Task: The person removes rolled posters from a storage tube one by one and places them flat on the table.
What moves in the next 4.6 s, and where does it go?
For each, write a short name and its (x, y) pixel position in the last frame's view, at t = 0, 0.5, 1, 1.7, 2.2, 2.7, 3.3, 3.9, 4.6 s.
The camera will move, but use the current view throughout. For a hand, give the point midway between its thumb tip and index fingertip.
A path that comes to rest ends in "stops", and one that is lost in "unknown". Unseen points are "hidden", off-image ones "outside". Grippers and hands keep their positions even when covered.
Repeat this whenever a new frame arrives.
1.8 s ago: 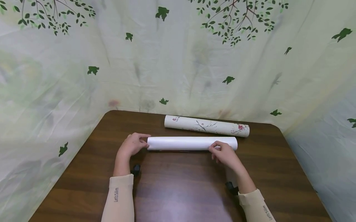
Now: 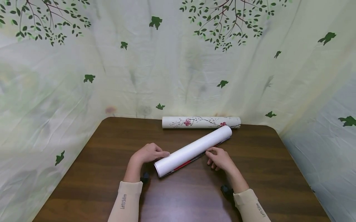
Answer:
racing poster with white back: (194, 150) (199, 157) (202, 165) (192, 165) (188, 166) (189, 168) (195, 168) stops
left hand: (160, 158) (181, 160) (194, 163) (189, 154) (187, 154) (189, 163) (194, 163) (191, 165) (185, 165)
right hand: (200, 153) (205, 156) (205, 158) (194, 157) (190, 159) (192, 160) (200, 158) (206, 159) (211, 159)

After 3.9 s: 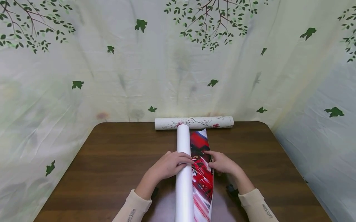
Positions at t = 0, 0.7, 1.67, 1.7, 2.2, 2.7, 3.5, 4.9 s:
left hand: (185, 165) (179, 166) (171, 167) (170, 167) (164, 166) (161, 169) (156, 170) (146, 168)
right hand: (200, 159) (205, 158) (210, 159) (211, 159) (214, 159) (217, 160) (221, 161) (236, 161)

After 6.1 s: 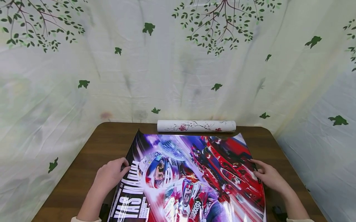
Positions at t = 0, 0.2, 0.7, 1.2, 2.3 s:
left hand: (125, 168) (123, 166) (119, 164) (113, 159) (122, 163)
right hand: (246, 166) (246, 167) (248, 164) (260, 163) (253, 167)

